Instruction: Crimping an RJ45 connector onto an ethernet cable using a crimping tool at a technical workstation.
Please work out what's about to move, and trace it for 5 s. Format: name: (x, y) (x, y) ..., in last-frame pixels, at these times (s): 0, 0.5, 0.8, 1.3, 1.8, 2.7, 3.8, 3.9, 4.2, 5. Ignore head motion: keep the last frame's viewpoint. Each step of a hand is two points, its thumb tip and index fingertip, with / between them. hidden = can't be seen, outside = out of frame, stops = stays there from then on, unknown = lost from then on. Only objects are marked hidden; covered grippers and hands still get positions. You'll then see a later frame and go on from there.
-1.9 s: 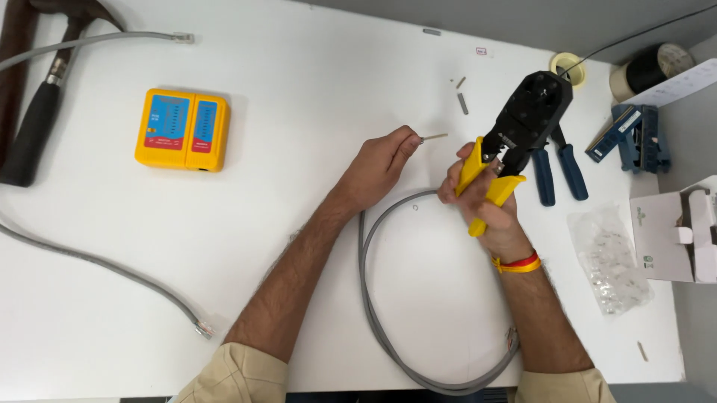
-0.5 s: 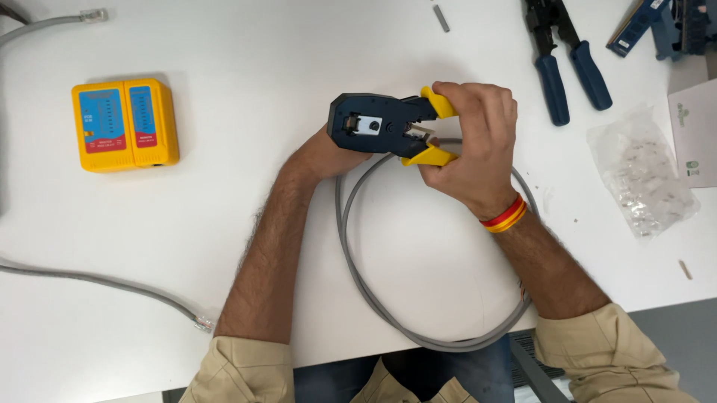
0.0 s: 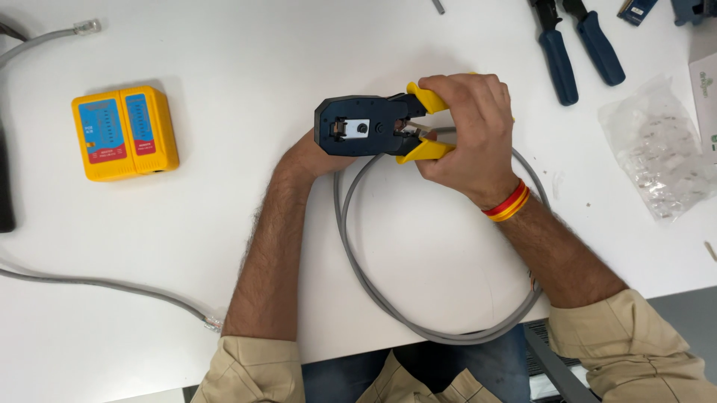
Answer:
black crimping tool with yellow handles: (392, 124) (394, 126) (394, 127) (396, 130) (393, 132) (393, 134) (395, 132) (395, 132) (402, 126) (463, 71)
left hand: (371, 145)/(370, 137) (366, 149)/(368, 137) (368, 149)/(369, 141) (365, 153)/(369, 143) (371, 153)/(373, 116) (384, 153)/(387, 111) (377, 149)/(378, 136) (377, 148)/(376, 138) (381, 142)/(383, 135) (380, 98)/(383, 125)
right hand: (417, 130)/(425, 86) (429, 130)/(426, 92) (426, 132)/(426, 94) (420, 138)/(426, 96) (423, 137)/(426, 99) (434, 132)/(427, 106) (425, 132)/(430, 107) (426, 132)/(431, 107) (425, 130)/(429, 107) (454, 111)/(440, 95)

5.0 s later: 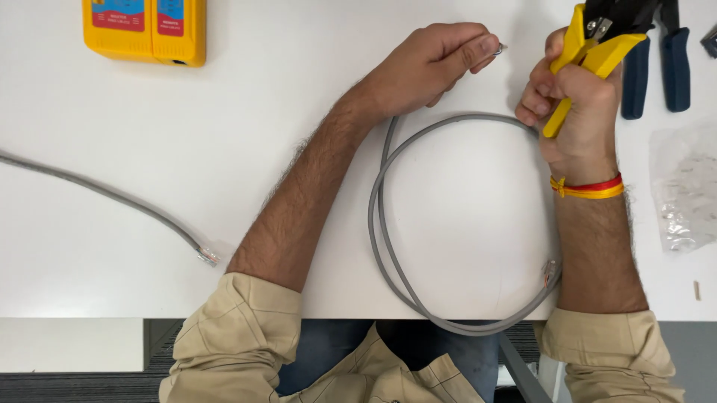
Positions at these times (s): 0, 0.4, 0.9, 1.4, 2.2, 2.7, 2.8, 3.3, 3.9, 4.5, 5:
black crimping tool with yellow handles: (596, 39) (623, 33) (487, 87) (486, 83) (486, 87) (482, 90) (483, 90) (481, 90) (486, 87) (537, 76) (566, 58)
looped gray ethernet cable: (376, 218) (375, 216) (367, 217) (355, 207) (355, 208) (354, 209) (355, 209) (355, 210) (357, 209) (377, 204) (373, 204)
left hand: (492, 41)/(473, 77) (482, 49)/(468, 85) (474, 107)/(490, 74) (433, 105)/(429, 95) (432, 106)/(432, 92) (433, 108)/(434, 91) (434, 108)/(435, 90) (436, 107)/(438, 92) (439, 104)/(433, 97) (504, 83)/(486, 104) (497, 72)/(478, 103)
right hand: (559, 84)/(555, 60) (593, 73)/(672, 16) (495, 103)/(540, 59) (510, 103)/(543, 63) (522, 102)/(541, 69) (530, 106)/(539, 75) (528, 105)/(541, 75) (525, 110)/(537, 74) (524, 99)/(542, 75) (512, 109)/(515, 82) (550, 91)/(579, 57)

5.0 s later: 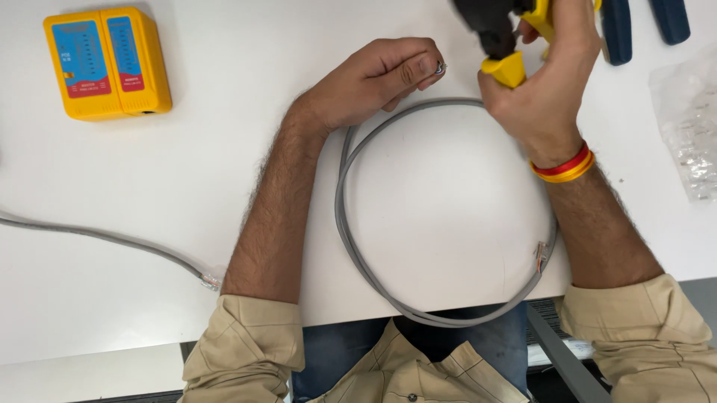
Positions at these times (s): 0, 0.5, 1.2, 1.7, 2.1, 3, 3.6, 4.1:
black crimping tool with yellow handles: (510, 25) (439, 81) (435, 89) (441, 84) (448, 73) (460, 68) (466, 62) (564, 37)
looped gray ethernet cable: (341, 215) (339, 221) (329, 221) (330, 220) (326, 218) (329, 215) (333, 215) (334, 218)
left hand: (434, 59)/(428, 93) (414, 101)/(431, 56) (405, 104)/(422, 58) (406, 107)/(424, 55) (394, 96)/(393, 72) (404, 91)/(401, 84) (413, 99)/(418, 86) (440, 65)/(428, 100)
right hand: (505, 62)/(518, 22) (452, 94)/(481, 44) (490, 89)/(476, 52) (485, 86)/(479, 54) (484, 82)/(485, 47) (482, 72)/(490, 42) (469, 78)/(483, 45) (553, 34)/(565, 40)

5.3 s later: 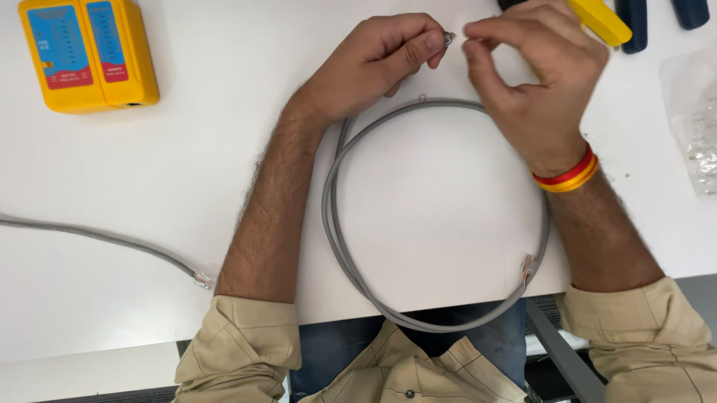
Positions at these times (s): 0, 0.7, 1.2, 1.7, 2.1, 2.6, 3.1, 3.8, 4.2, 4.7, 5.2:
black crimping tool with yellow handles: (566, 9) (566, 9) (566, 9) (566, 9) outside outside outside (435, 25) (420, 34) (403, 40) (406, 47)
looped gray ethernet cable: (329, 217) (328, 218) (328, 216) (329, 216) (324, 227) (326, 233) (340, 243) (345, 260) (348, 261) (356, 262) (359, 259)
left hand: (439, 40)/(435, 71) (438, 48)/(440, 66) (441, 44)/(440, 68) (436, 30)/(431, 68) (417, 30)/(398, 69) (412, 25)/(403, 64) (420, 34)/(401, 57) (411, 41)/(414, 69) (407, 36)/(414, 68) (413, 28)/(431, 63) (422, 19)/(429, 54)
right hand: (473, 50)/(475, 29) (512, 9)/(508, 18) (465, 37)/(465, 35) outside (515, 72)/outside (500, 53)/(514, 14) (471, 40)/(440, 44) (461, 81)/(434, 75) (450, 87)/(426, 81) (436, 79)/(418, 84) (432, 87)/(420, 86)

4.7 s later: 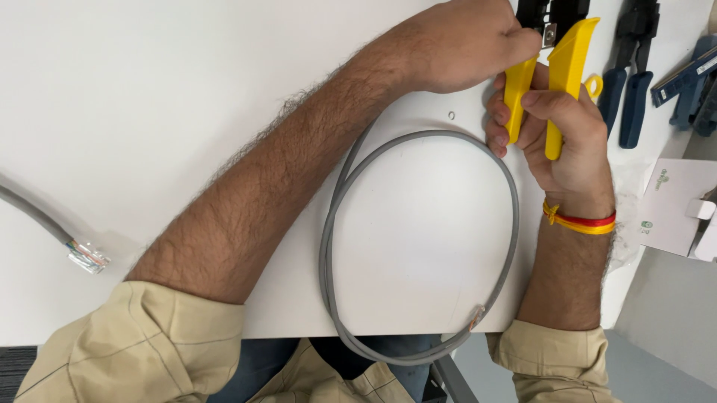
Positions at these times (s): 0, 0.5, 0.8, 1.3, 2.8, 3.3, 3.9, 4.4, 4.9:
black crimping tool with yellow handles: (549, 43) (541, 54) (545, 58) (555, 57) outside (716, 85) (701, 129) (689, 125) (680, 126)
looped gray ethernet cable: (325, 249) (322, 246) (313, 245) (311, 241) (360, 226) (346, 223) (373, 218) (347, 208) (361, 207)
left hand: (532, 39)/(509, 80) (531, 36)/(501, 72) (528, 43)/(498, 73) (523, 46)/(497, 76) (558, 54)/(496, 93) (534, 69)/(516, 103) (478, 116)/(532, 70) (464, 92)/(494, 59) (474, 85)/(498, 62)
right hand: (537, 96)/(501, 91) (521, 101)/(501, 94) (513, 105)/(500, 97) (522, 106)/(501, 93) (551, 132)/(562, 81) (537, 109)/(614, 73) (530, 118)/(593, 95) (527, 117)/(587, 97) (527, 118)/(578, 101)

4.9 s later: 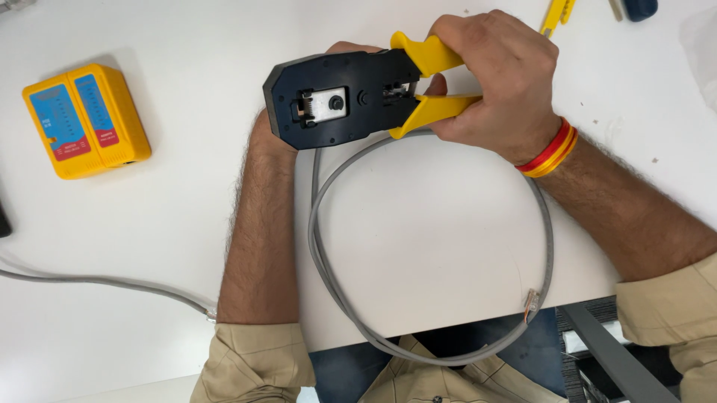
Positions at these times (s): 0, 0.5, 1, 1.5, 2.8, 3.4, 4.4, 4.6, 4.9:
black crimping tool with yellow handles: (375, 95) (375, 93) (384, 80) (483, 57) (398, 76) (387, 86) stops
left hand: (358, 102)/(373, 63) (348, 91)/(369, 65) (351, 89)/(350, 82) (390, 58)/(370, 96) (368, 98)/(372, 95) (359, 111)/(355, 98) (361, 113)/(356, 96) (360, 114)/(355, 100) (351, 116)/(344, 103)
right hand: (439, 78)/(441, 44) (436, 76)/(445, 44) (443, 76)/(442, 48) (475, 81)/(453, 62) (438, 83)/(459, 55) (449, 82)/(453, 46) (458, 81)/(453, 47) (458, 80)/(457, 45) (462, 78)/(457, 37)

